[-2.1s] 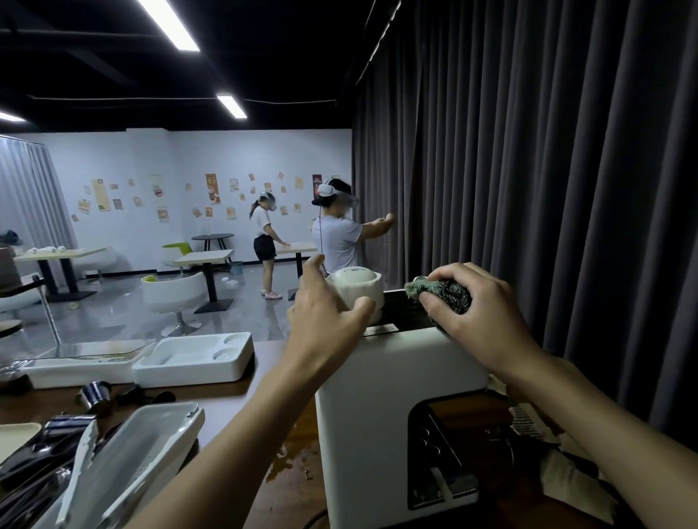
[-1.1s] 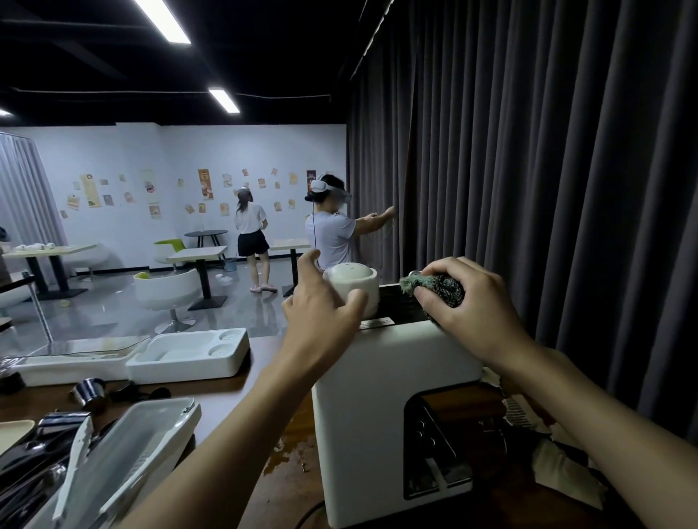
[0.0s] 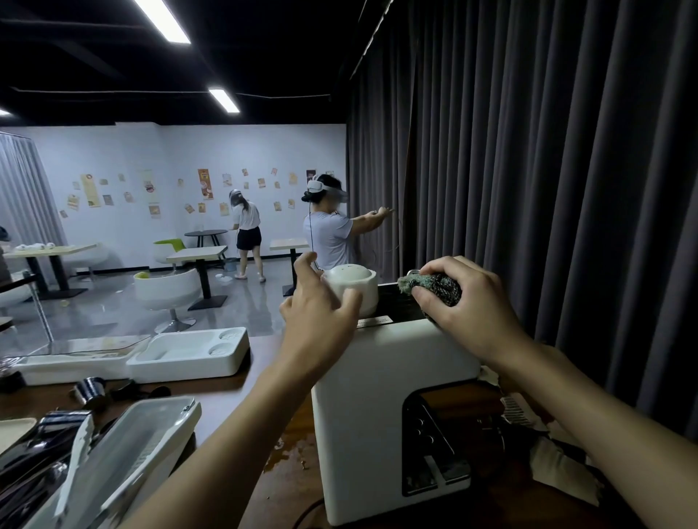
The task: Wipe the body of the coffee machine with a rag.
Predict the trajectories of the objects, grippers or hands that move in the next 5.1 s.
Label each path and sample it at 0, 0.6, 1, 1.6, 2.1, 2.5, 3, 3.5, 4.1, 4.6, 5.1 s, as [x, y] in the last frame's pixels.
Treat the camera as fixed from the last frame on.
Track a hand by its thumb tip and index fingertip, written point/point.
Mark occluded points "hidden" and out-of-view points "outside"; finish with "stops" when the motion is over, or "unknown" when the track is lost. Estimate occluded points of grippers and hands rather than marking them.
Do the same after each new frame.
green knitted rag: [432, 287] [432, 288] [432, 288] [432, 288] [433, 287] [421, 294] [412, 304] [390, 282] [408, 303] [412, 316] [397, 303]
left hand: [357, 288]/[321, 255] [358, 292]/[321, 259] [358, 293]/[323, 255] [360, 287]/[316, 261] [364, 295]/[329, 265] [380, 305]/[363, 265] [371, 312]/[359, 268] [371, 312]/[358, 267] [366, 313]/[357, 267] [361, 316]/[346, 267] [359, 316]/[346, 267]
right hand: [417, 288]/[421, 277] [417, 288]/[420, 277] [416, 289]/[420, 277] [417, 289]/[421, 277] [416, 288]/[420, 274] [402, 298]/[406, 276] [409, 300]/[400, 293] [383, 282]/[376, 274] [394, 301]/[392, 288] [403, 307]/[388, 301] [393, 302]/[385, 292]

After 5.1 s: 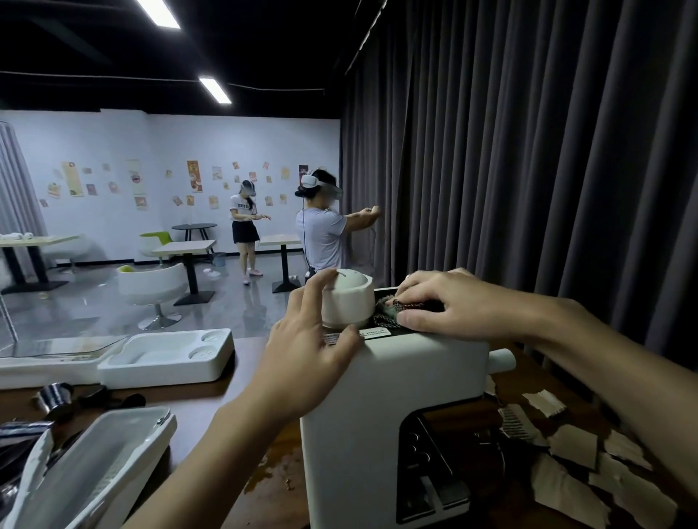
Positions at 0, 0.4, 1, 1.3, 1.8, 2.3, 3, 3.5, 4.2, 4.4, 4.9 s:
green knitted rag: [397, 312] [388, 290] [408, 316] [407, 320] [384, 282] [403, 322] [442, 321] [453, 311] [480, 332] [478, 349] [449, 376]
white coffee machine: [386, 417] [386, 417] [386, 417] [386, 417] [386, 417] [380, 415] [387, 413] [400, 428] [409, 442] [401, 446] [401, 446]
left hand: [356, 328]/[342, 272] [357, 329]/[343, 272] [356, 330]/[342, 271] [357, 329]/[342, 271] [356, 330]/[341, 270] [315, 393]/[333, 272] [359, 379]/[353, 267] [430, 399]/[384, 281] [448, 398]/[387, 283] [449, 399]/[385, 282] [387, 363]/[372, 304]
right hand: [394, 312]/[384, 299] [376, 293]/[365, 285] [397, 315]/[381, 304] [402, 317]/[383, 305] [364, 284]/[357, 283] [394, 316]/[381, 303] [433, 318]/[423, 301] [449, 305]/[429, 302] [464, 338]/[449, 314] [466, 352]/[447, 323] [428, 395]/[435, 338]

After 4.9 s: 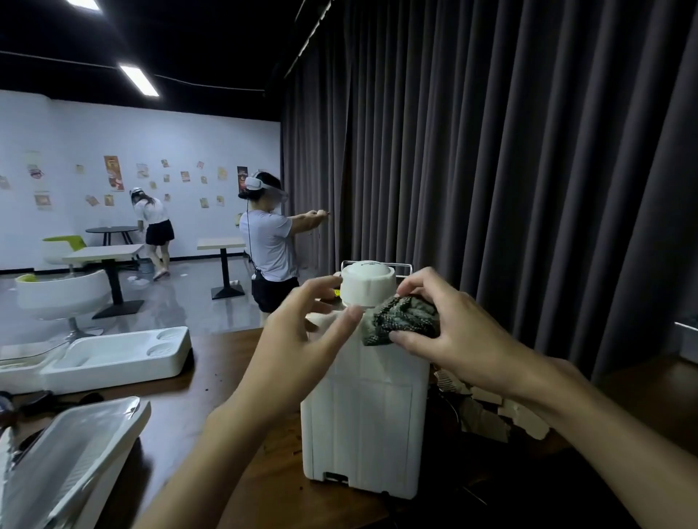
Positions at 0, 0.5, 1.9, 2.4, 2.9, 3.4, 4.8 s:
green knitted rag: [400, 319] [329, 308] [320, 302] [344, 306] [419, 322] [357, 314] [456, 298]
white coffee machine: [365, 387] [365, 387] [365, 387] [370, 386] [386, 385] [396, 383] [422, 381]
left hand: [361, 309]/[344, 275] [335, 309]/[332, 285] [323, 302]/[330, 288] [343, 318]/[344, 294] [423, 326]/[419, 306] [356, 321]/[359, 302] [437, 287]/[397, 259]
right hand: [387, 334]/[390, 294] [356, 332]/[359, 281] [377, 327]/[387, 272] [408, 352]/[402, 296] [426, 357]/[410, 287] [423, 355]/[411, 287] [444, 311]/[443, 282]

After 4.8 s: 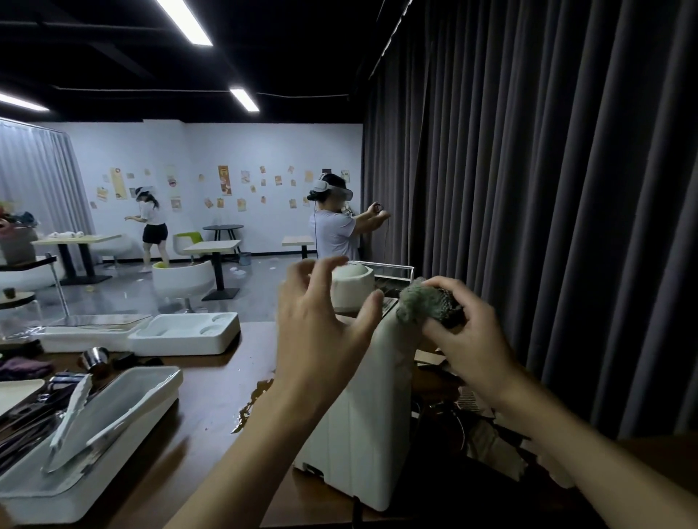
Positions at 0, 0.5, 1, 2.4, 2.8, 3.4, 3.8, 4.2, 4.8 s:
green knitted rag: [429, 305] [431, 288] [425, 293] [408, 343] [403, 348] [404, 313] [373, 321] [363, 318] [362, 317]
white coffee machine: [357, 387] [350, 378] [344, 372] [321, 369] [327, 367] [345, 365] [332, 360] stops
left hand: [383, 291]/[352, 260] [369, 346]/[333, 267] [341, 332]/[312, 261] [363, 319]/[348, 280] [342, 327]/[337, 289] [325, 313]/[326, 282] [299, 308]/[303, 278] [294, 309]/[300, 279] [290, 311]/[296, 275]
right hand: [414, 318]/[413, 287] [421, 290]/[418, 271] [418, 290]/[415, 275] [404, 346]/[401, 325] [396, 351]/[394, 330] [398, 310]/[407, 294] [366, 316]/[374, 289] [361, 313]/[370, 295] [367, 327]/[360, 288]

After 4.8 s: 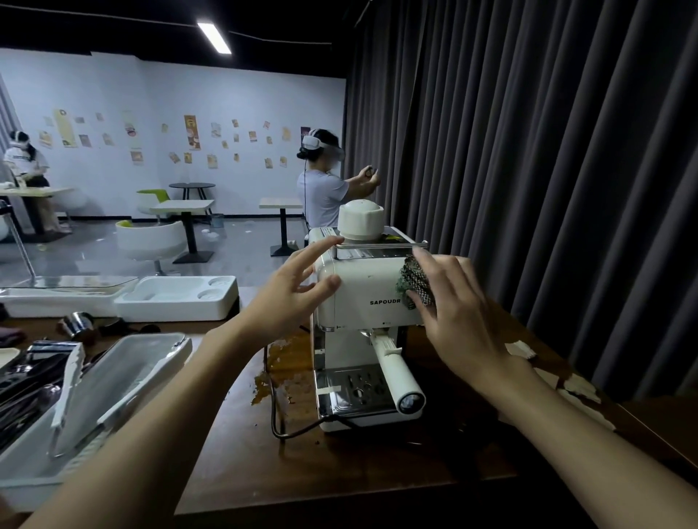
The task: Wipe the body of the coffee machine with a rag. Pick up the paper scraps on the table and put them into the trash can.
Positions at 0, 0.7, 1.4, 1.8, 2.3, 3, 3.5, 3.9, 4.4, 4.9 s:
green knitted rag: [416, 282] [423, 287] [374, 315] [434, 303] [349, 288] [414, 292] [371, 289] [298, 292] [430, 326] [487, 411]
left hand: [345, 275]/[347, 234] [333, 255]/[347, 235] [355, 277]/[346, 238] [342, 275]/[339, 242] [322, 247]/[332, 234] [314, 271]/[322, 235] [282, 265]/[292, 239] [269, 249]/[294, 240] [363, 286]/[356, 247] [467, 419]/[465, 409]
right hand: [418, 294]/[417, 251] [428, 297]/[417, 280] [380, 320]/[374, 310] [438, 315]/[428, 294] [359, 297]/[350, 283] [409, 304]/[400, 275] [367, 299]/[359, 278] [302, 301]/[293, 281] [429, 327]/[422, 308] [480, 406]/[479, 393]

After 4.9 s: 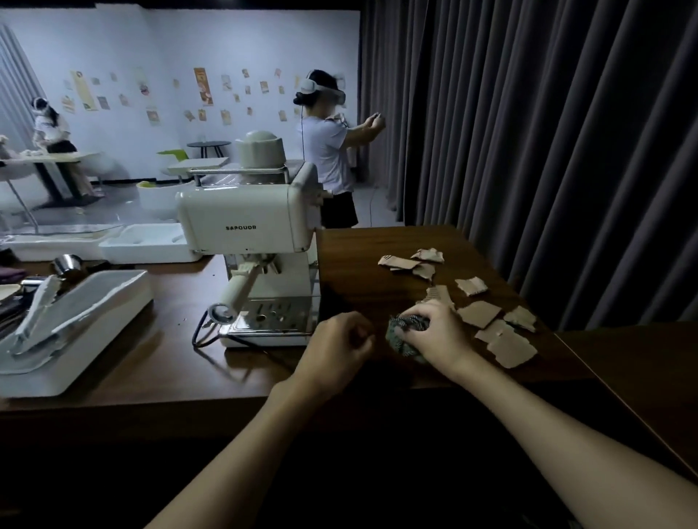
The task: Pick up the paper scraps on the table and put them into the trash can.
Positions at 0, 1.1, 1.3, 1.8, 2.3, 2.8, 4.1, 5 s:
green knitted rag: [406, 334] [370, 338] stops
trash can with black liner: hidden outside outside outside outside [540, 522] [559, 505] [525, 491]
brown cardboard scrap: [511, 349] [511, 349] [511, 349] [511, 349] [511, 349] [511, 349] [530, 404] outside
left hand: [372, 337]/[374, 329] outside/[403, 525] outside [434, 523]/[432, 503] [477, 461]/[477, 457] [459, 408]/[476, 374] [474, 391]/[475, 375] [464, 380]/[467, 363]
right hand: [395, 328]/[398, 317] outside outside outside [552, 477]/[555, 485] [560, 409]/[564, 405] [540, 379]/[533, 355] [523, 380]/[515, 386]

